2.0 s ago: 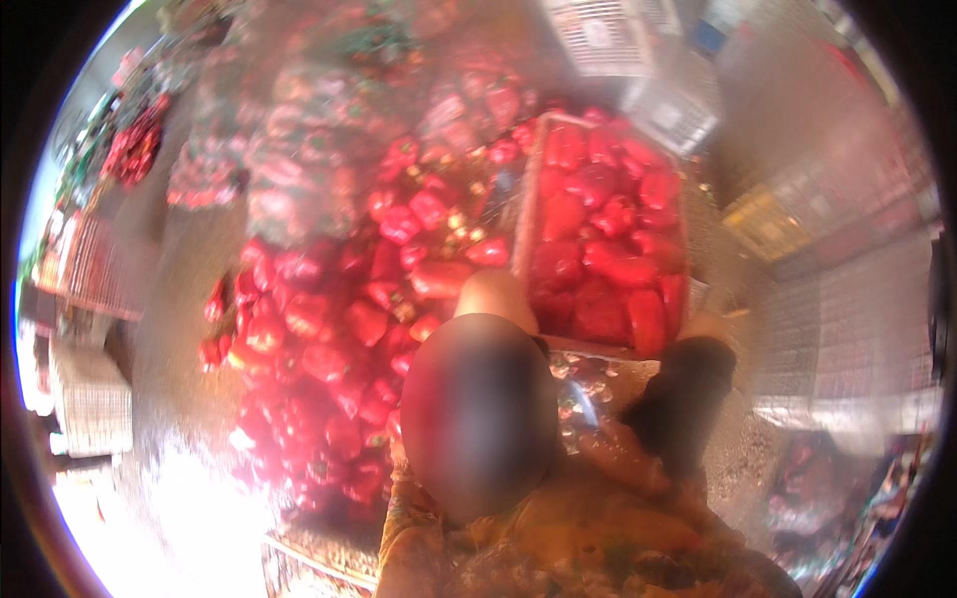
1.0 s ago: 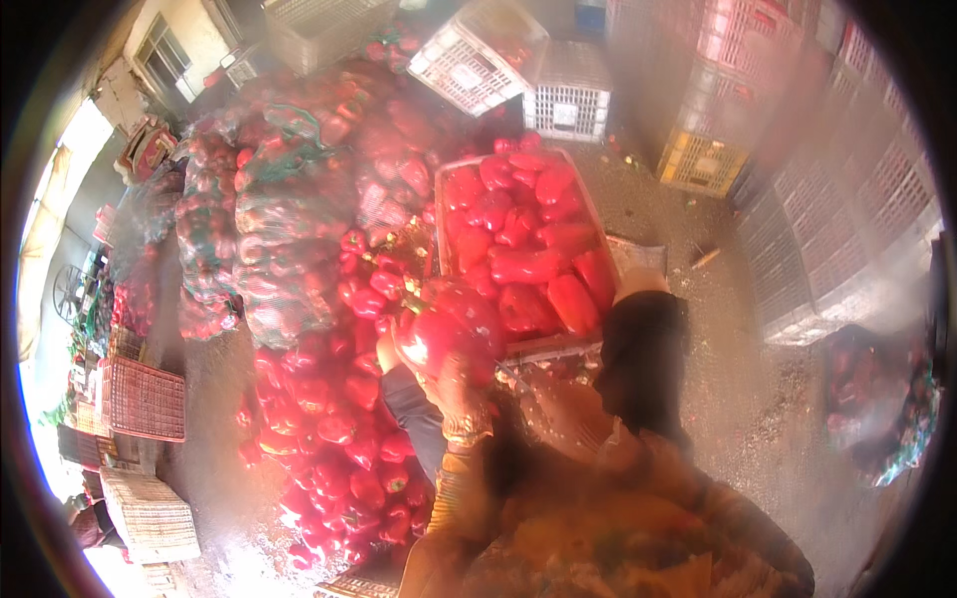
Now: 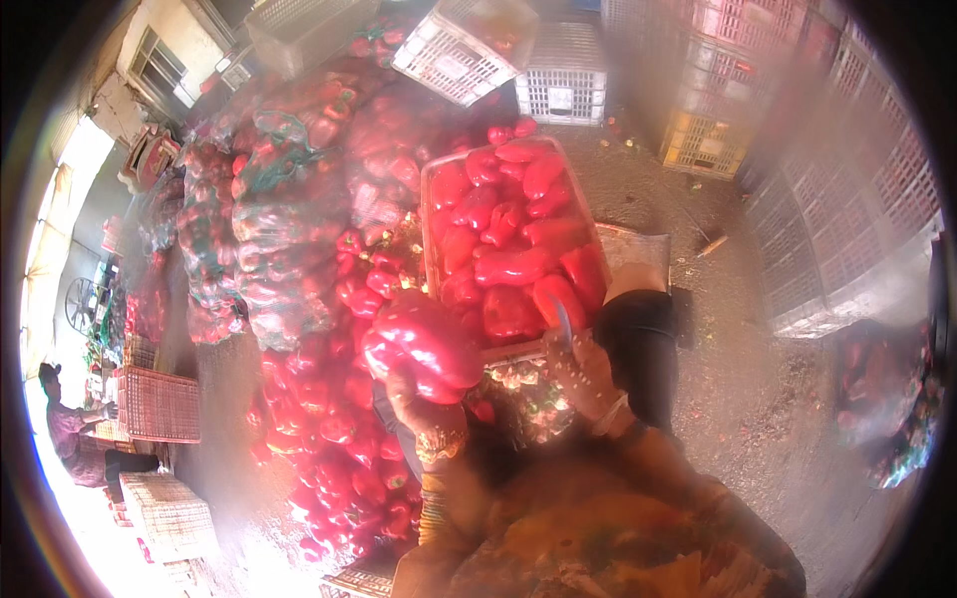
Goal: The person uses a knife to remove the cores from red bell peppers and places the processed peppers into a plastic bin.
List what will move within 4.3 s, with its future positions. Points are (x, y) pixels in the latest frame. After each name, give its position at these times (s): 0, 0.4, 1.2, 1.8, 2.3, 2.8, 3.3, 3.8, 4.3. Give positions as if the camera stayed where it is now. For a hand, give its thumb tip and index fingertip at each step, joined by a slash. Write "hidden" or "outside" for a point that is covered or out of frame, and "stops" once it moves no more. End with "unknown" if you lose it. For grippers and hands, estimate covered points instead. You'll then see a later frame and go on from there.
small curved knife: (565, 324) hidden hidden hidden (498, 198) (507, 310) (507, 321) (567, 247) (586, 237)
red bell pepper: (423, 347) (506, 336) (515, 363) (465, 329) (486, 333) (506, 349) (498, 348) (474, 333) (458, 230)
left hand: (390, 368)/(402, 330) (516, 382)/(493, 317) (451, 343)/(483, 324) (433, 337)/(461, 312) (464, 341)/(486, 320) (527, 369)/(486, 327) (506, 371)/(494, 339) (432, 337)/(461, 310) (484, 239)/(443, 220)
right hand: (546, 354)/(542, 344) (519, 376)/(525, 291) (564, 366)/(541, 344) (528, 241)/(517, 205) (508, 213)/(497, 192) (508, 345)/(497, 313) (509, 364)/(494, 323) (567, 272)/(542, 262) (575, 255)/(563, 243)

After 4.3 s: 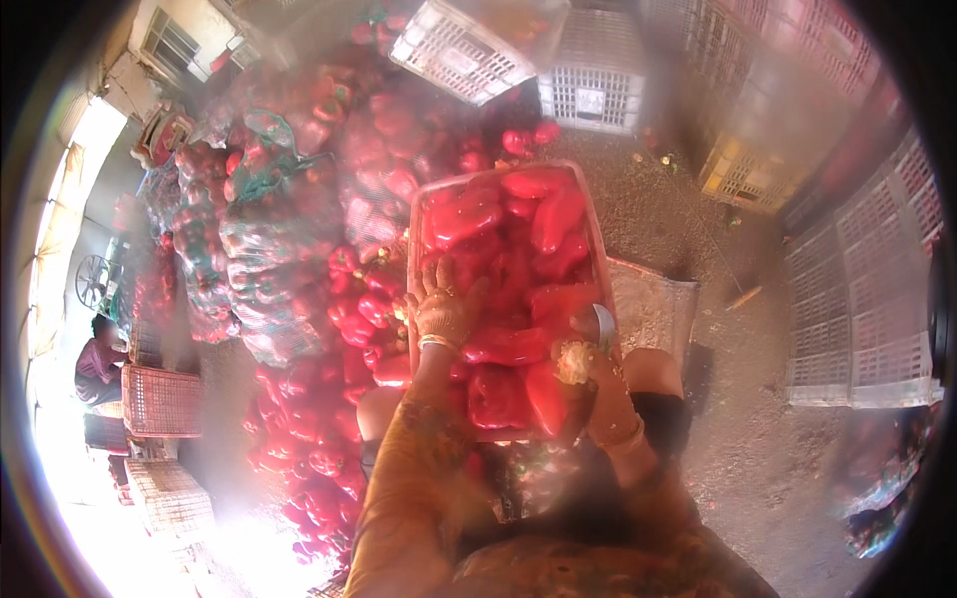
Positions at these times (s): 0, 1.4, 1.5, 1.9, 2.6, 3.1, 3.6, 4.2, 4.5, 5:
small curved knife: (604, 323) (503, 378) (517, 378) (524, 374) (542, 426) (538, 457) (479, 463) (356, 480) (424, 500) hidden
red bell pepper: (456, 274) (453, 256) (468, 248) (476, 247) (453, 268) stops
red bell pepper: hidden hidden hidden hidden hidden (357, 534) (354, 531) (346, 484) (355, 479) (418, 485)
left hand: (487, 285)/(441, 256) (449, 262)/(431, 229) (443, 254)/(431, 225) (493, 254)/(459, 233) (395, 529)/(393, 528) (371, 531)/(349, 541) (348, 536)/(339, 525) (358, 496)/(315, 470) (334, 489)/(320, 456) (377, 486)/(397, 455)
right hand: (586, 350)/(575, 323) (491, 406)/(484, 389) (499, 404)/(493, 384) (510, 398)/(508, 376) (539, 452)/(534, 451) (542, 488)/(550, 489) (483, 496)/(485, 486) (384, 511)/(378, 500) (434, 519)/(442, 516) (492, 496)/(485, 477)

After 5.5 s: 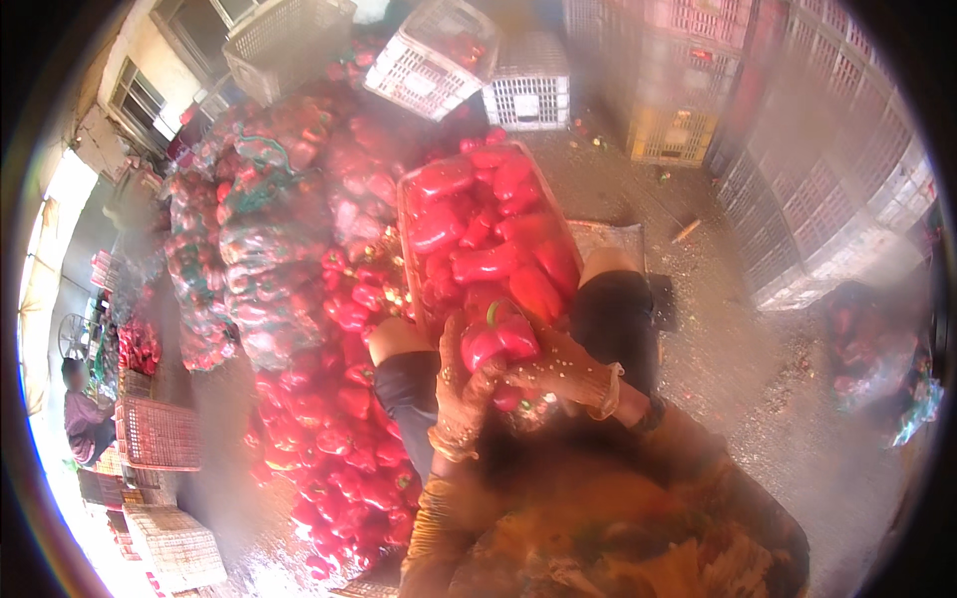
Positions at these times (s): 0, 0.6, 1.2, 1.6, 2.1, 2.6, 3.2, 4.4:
small curved knife: hidden hidden hidden (477, 268) (497, 341) (498, 368) (561, 302) (479, 252)
red bell pepper: (498, 338) (504, 367) (440, 376) (406, 365) (476, 375) (482, 386) (455, 361) (435, 249)
left hand: (502, 361)/(466, 316) (438, 367)/(481, 339) (430, 392)/(447, 353) (453, 376)/(411, 346) (516, 398)/(458, 350) (497, 399)/(474, 360) (411, 373)/(444, 343) (469, 277)/(440, 257)
right hand: (502, 380)/(502, 307) (546, 365)/(526, 337) (454, 264)/(435, 243) (472, 299)/(468, 277) (497, 376)/(492, 378) (493, 401)/(485, 368) (544, 330)/(526, 336) (476, 260)/(486, 265)

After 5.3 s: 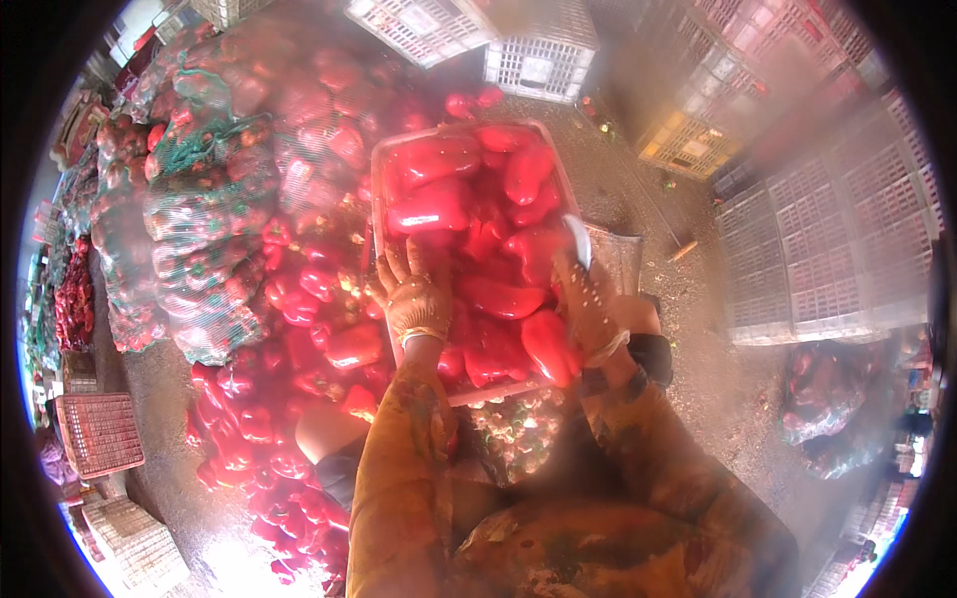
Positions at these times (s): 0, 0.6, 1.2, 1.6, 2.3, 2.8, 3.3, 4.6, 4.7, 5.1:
small curved knife: (577, 239) (422, 322) (490, 303) (500, 334) (445, 227) (431, 222) hidden (491, 172) (487, 180) (493, 238)
red bell pepper half: (528, 172) (528, 172) (528, 172) (528, 172) (528, 172) (528, 172) (479, 204) (484, 215) (479, 218) (499, 212)
left hand: (444, 267)/(406, 241) (368, 344)/(369, 322) (407, 364)/(388, 345) (424, 345)/(394, 319) (425, 334)/(393, 305) (451, 319)/(415, 284) (445, 318)/(410, 285) (312, 358)/(304, 352) (333, 378)/(331, 367) (321, 434)/(312, 424)
right hand: (566, 254)/(557, 258) (444, 348)/(429, 305) (461, 342)/(476, 290) (487, 359)/(498, 358) (439, 257)/(441, 235) (442, 246)/(434, 208) (469, 255)/(492, 216) (473, 191)/(491, 184) (468, 197)/(485, 188) (491, 193)/(505, 186)

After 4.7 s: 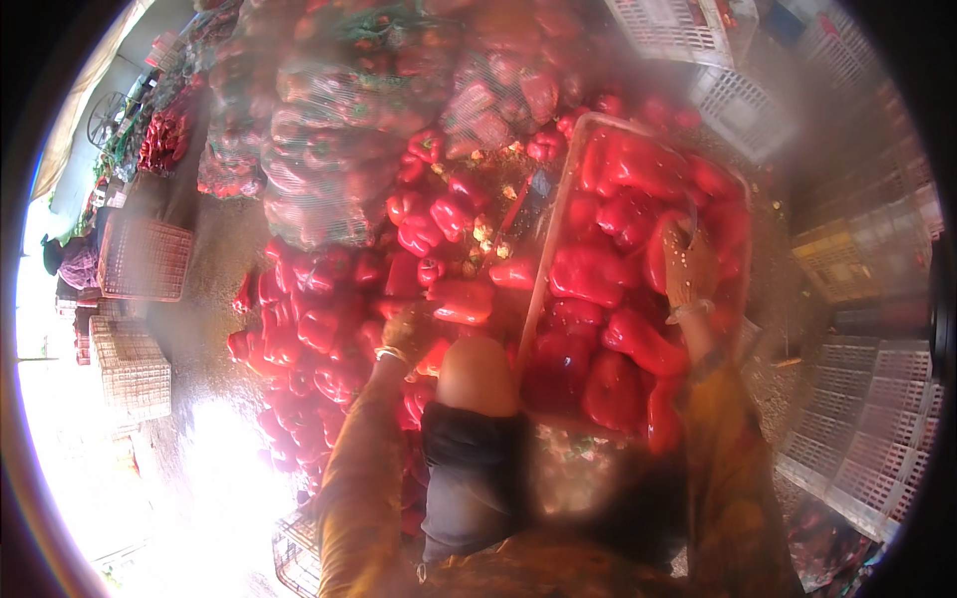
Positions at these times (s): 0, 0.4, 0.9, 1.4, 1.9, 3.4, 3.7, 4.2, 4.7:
small curved knife: (692, 218) (676, 284) (640, 382) (588, 482) hidden hidden (627, 536) (653, 503) hidden
red bell pepper: hidden hidden hidden (351, 384) (509, 456) (548, 481) (544, 475) (620, 505) (631, 508)
red bell pepper half: (667, 251) (688, 257) (698, 253) (694, 270) stops
left hand: (433, 318)/(435, 305) (389, 363)/(385, 348) (369, 350)/(333, 365) (355, 412)/(340, 376) (526, 514)/(465, 412) (642, 495)/(639, 433) (618, 504)/(614, 437) (607, 539)/(609, 490) (616, 532)/(620, 485)
right hand: (669, 226)/(684, 224) (691, 234)/(703, 233) (709, 228)/(717, 228) (591, 500)/(582, 506) (545, 494)/(544, 485) (594, 536)/(621, 491) (589, 582)/(611, 514) (600, 532)/(641, 480) (604, 550)/(638, 495)

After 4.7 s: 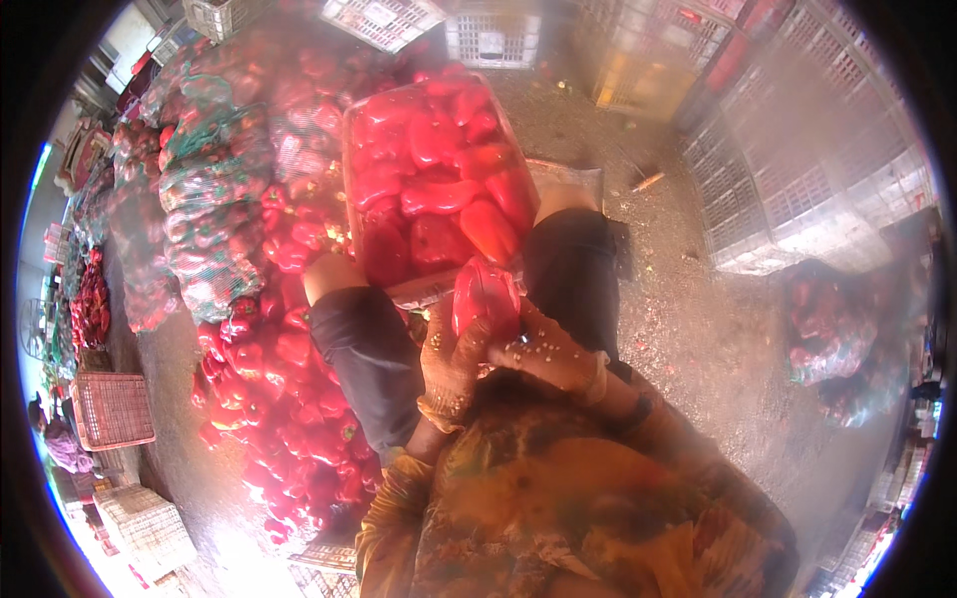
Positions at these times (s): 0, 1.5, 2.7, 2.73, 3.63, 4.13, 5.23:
small curved knife: hidden (465, 154) (450, 366) (448, 369) (472, 331) (477, 346) (480, 283)
red bell pepper: (486, 299) (425, 347) (443, 354) (444, 359) (478, 349) (480, 358) (376, 253)
left hand: (483, 322)/(465, 290) (378, 351)/(435, 339) (430, 328)/(448, 312) (444, 338)/(455, 318) (504, 335)/(505, 300) (473, 317)/(486, 316) (341, 213)/(362, 204)
right hand: (494, 351)/(492, 292) (489, 187)/(477, 158) (446, 390)/(433, 371) (450, 395)/(438, 379) (480, 356)/(468, 349) (491, 371)/(471, 355) (475, 318)/(457, 309)

